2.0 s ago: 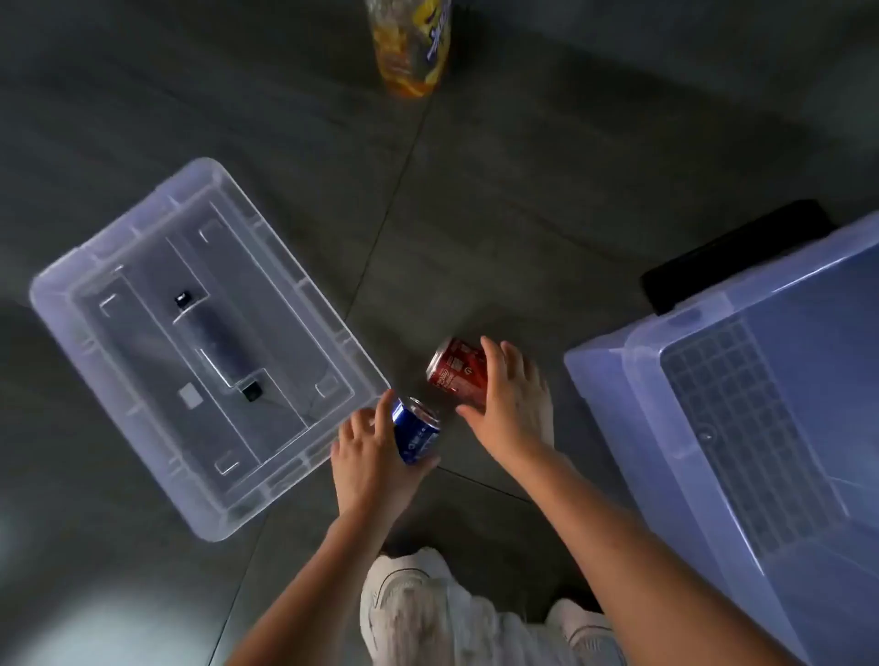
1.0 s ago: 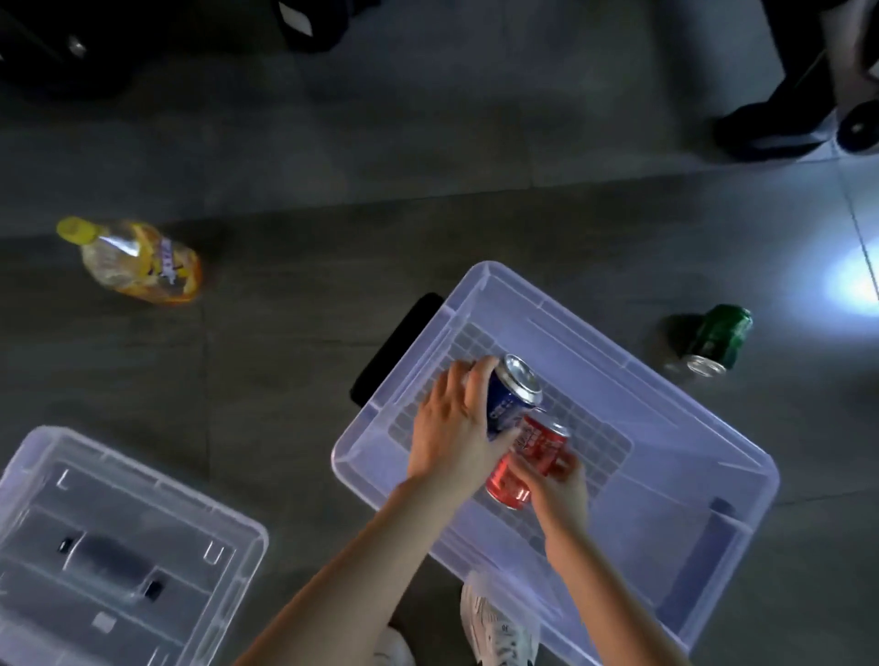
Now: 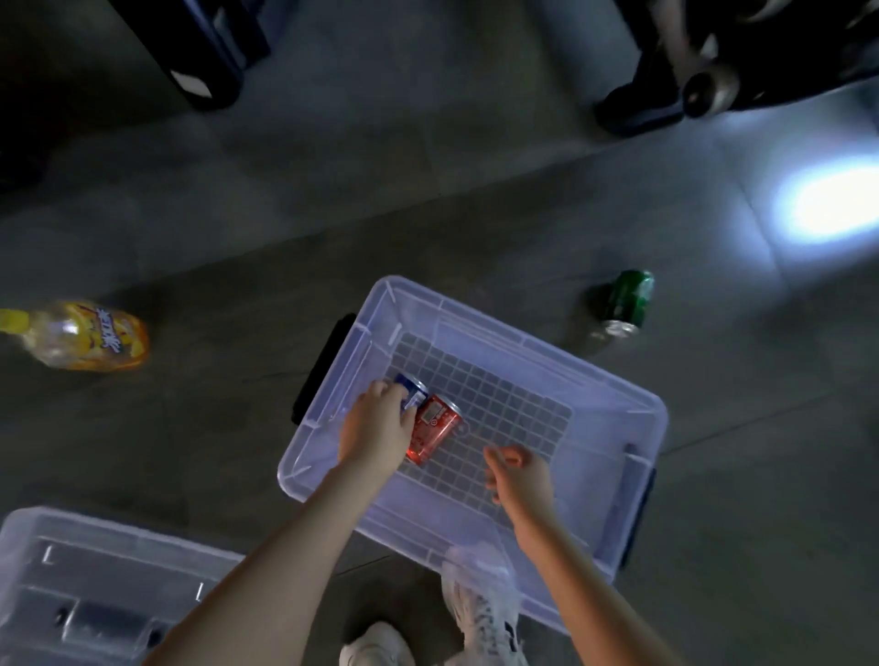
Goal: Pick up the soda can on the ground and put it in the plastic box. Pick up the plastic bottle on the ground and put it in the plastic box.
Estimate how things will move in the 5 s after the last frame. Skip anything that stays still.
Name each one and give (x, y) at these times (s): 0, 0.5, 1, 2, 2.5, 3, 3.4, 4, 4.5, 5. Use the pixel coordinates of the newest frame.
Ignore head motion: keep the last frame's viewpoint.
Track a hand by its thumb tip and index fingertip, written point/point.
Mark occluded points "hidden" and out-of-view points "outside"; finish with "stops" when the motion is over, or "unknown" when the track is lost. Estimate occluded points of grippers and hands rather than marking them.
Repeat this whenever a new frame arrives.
green soda can: (628, 302) (628, 302) (628, 302) (635, 296) (651, 209) (485, 432) (464, 438) hidden hidden (464, 455)

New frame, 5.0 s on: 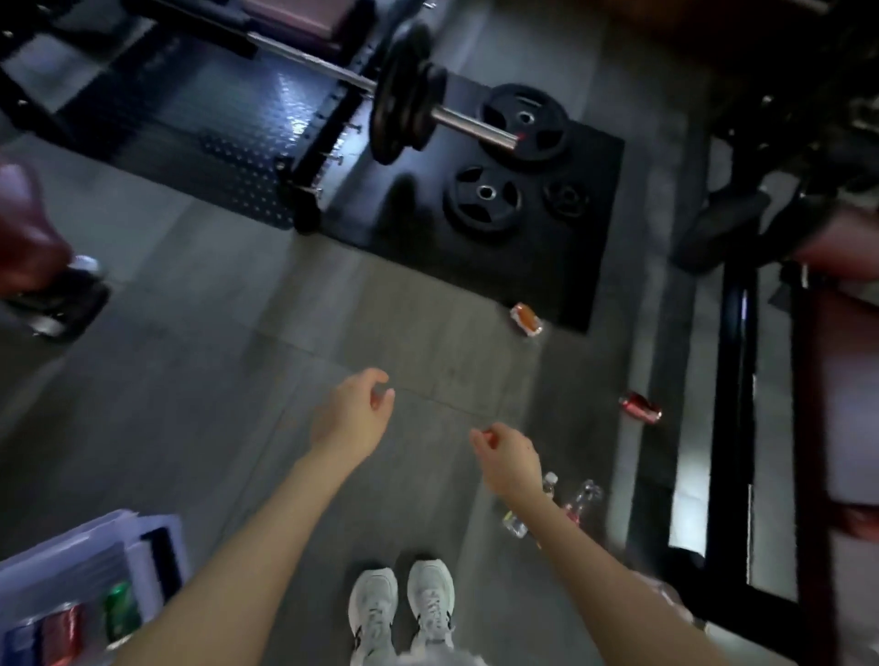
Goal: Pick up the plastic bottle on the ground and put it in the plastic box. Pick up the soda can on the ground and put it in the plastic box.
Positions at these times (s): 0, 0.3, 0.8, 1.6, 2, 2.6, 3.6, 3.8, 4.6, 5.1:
white-capped bottle with yellow and blue label: (525, 512) (525, 512) (525, 512) (527, 484) (486, 478) outside (59, 616) (82, 602) hidden hidden
clear bottle with red label and yellow cap: (577, 505) (577, 505) (577, 505) (584, 507) (569, 484) outside (108, 607) (128, 594) outside outside
left hand: (389, 390)/(385, 380) (472, 427)/(467, 416) (541, 492)/(530, 473) (553, 490)/(527, 459) (520, 479)/(475, 452) outside (53, 619)/(25, 617) (82, 611)/(49, 608) outside (94, 434)/(121, 435)
right hand: (476, 429)/(479, 449) (560, 472)/(558, 486) (583, 506)/(593, 512) (575, 494)/(599, 493) (555, 470)/(570, 444) outside/(161, 651) (91, 610)/(114, 590) (112, 596)/(130, 576) outside (333, 558)/(340, 588)

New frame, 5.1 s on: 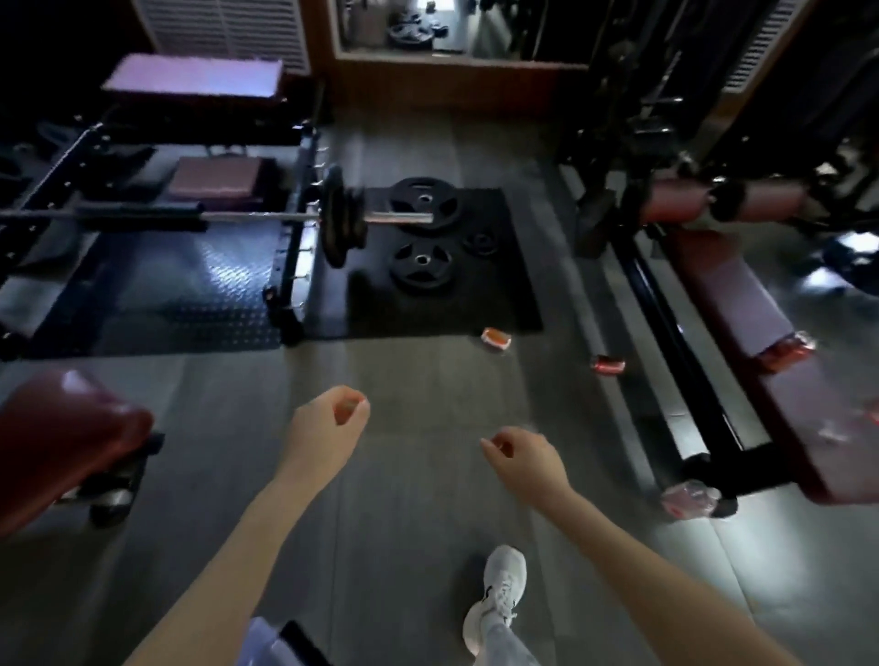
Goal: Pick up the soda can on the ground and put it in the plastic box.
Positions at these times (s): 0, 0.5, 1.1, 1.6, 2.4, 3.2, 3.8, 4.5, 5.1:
orange and white soda can: (496, 338) (496, 338) (496, 338) (493, 333) (525, 264) (376, 429) outside outside outside
red soda can: (608, 365) (608, 365) (608, 365) (608, 363) (575, 265) (475, 370) outside outside outside
left hand: (364, 401)/(369, 404) (574, 221)/(573, 226) (553, 256)/(553, 258) (502, 345)/(514, 339) (539, 267)/(520, 258) (406, 433)/(352, 444) outside outside outside
right hand: (482, 438)/(491, 457) (652, 313)/(656, 333) (608, 319)/(610, 323) (594, 369)/(595, 361) (569, 273)/(571, 259) (473, 392)/(460, 363) outside outside outside

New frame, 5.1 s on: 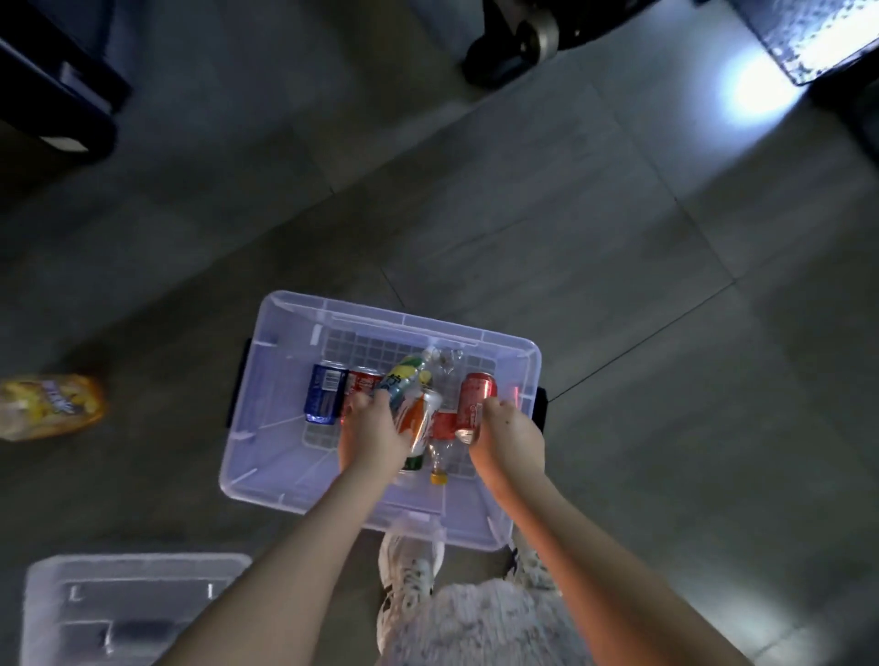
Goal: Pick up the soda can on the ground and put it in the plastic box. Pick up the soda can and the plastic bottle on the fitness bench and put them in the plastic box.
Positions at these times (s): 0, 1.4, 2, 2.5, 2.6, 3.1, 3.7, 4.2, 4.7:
red soda can: hidden outside outside outside outside hidden hidden hidden (357, 431)
clear bottle with red label and yellow cap: hidden hidden hidden outside outside hidden hidden outside (463, 410)

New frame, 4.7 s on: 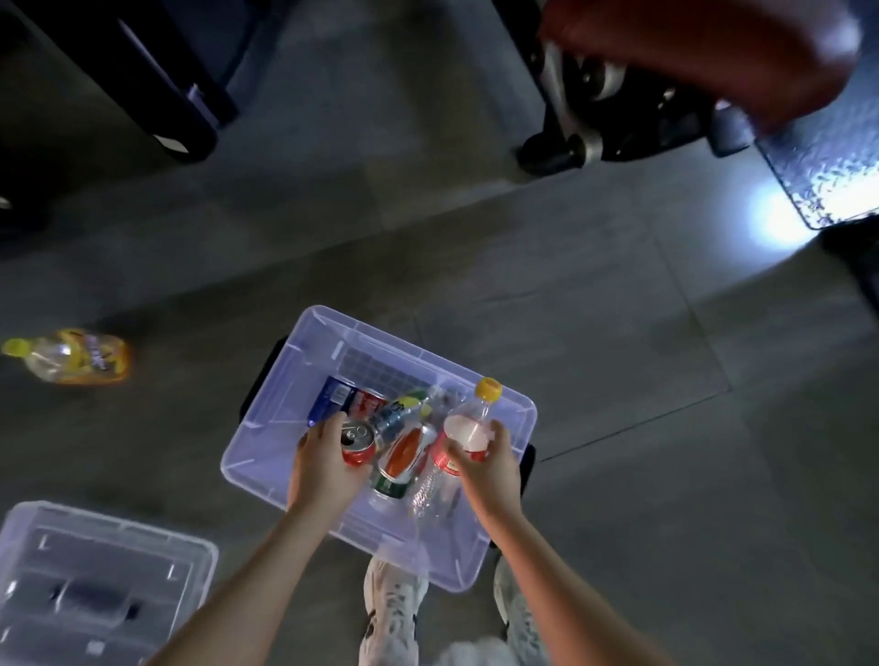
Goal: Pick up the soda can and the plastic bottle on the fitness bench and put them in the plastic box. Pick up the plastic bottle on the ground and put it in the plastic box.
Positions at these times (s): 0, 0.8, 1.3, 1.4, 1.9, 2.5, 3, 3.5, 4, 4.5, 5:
red soda can: (357, 444) (333, 460) (321, 468) stops
left hand: (379, 466)/(357, 426) (380, 443)/(377, 410) outside unknown
right hand: (444, 436)/(473, 423) (496, 472)/(493, 487) unknown

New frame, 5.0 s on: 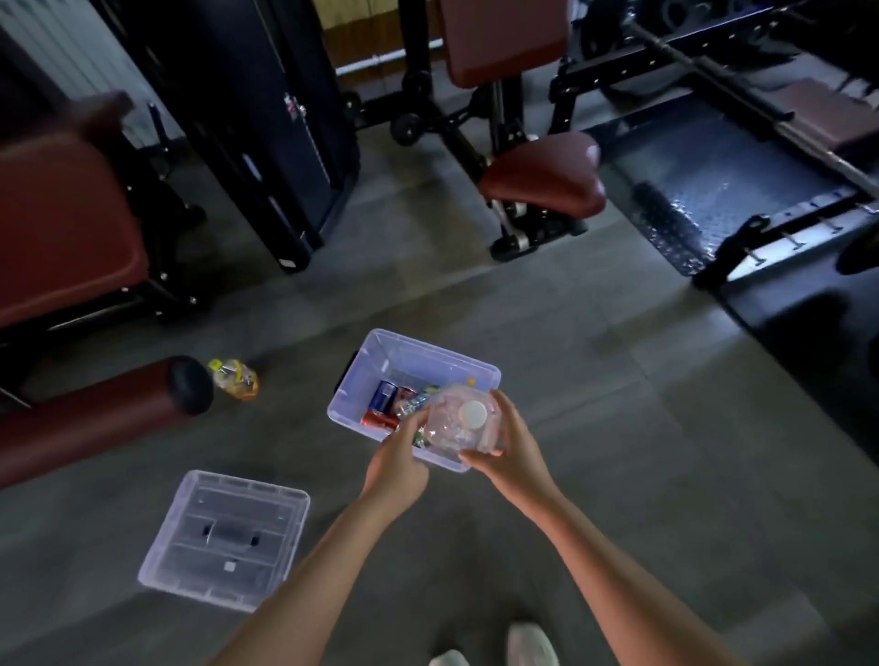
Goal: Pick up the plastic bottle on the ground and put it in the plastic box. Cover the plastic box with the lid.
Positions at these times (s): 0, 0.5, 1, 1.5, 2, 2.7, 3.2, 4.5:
white-capped bottle with pink label: (459, 422) (401, 367) (381, 375) (373, 395) stops
iced tea bottle with yellow-orange label: (236, 378) (236, 378) (236, 378) (236, 378) (236, 375) (319, 357) (400, 396) (371, 397)
clear plastic box lid: (228, 538) (228, 538) (228, 538) (228, 538) (228, 538) (228, 538) (228, 538) (238, 467)
left hand: (414, 461)/(434, 405) (374, 383)/(380, 359) (357, 372)/(364, 351) (275, 377)/(265, 389) (246, 372)/(220, 380) (318, 366)/(306, 343) (312, 413)/(308, 406) (226, 519)/(232, 520)
right hand: (453, 455)/(478, 387) (399, 375)/(413, 340) (372, 363)/(394, 363) (360, 349)/(366, 356) (291, 353)/(298, 354) (328, 371)/(335, 344) (396, 386)/(411, 402) (264, 425)/(263, 424)

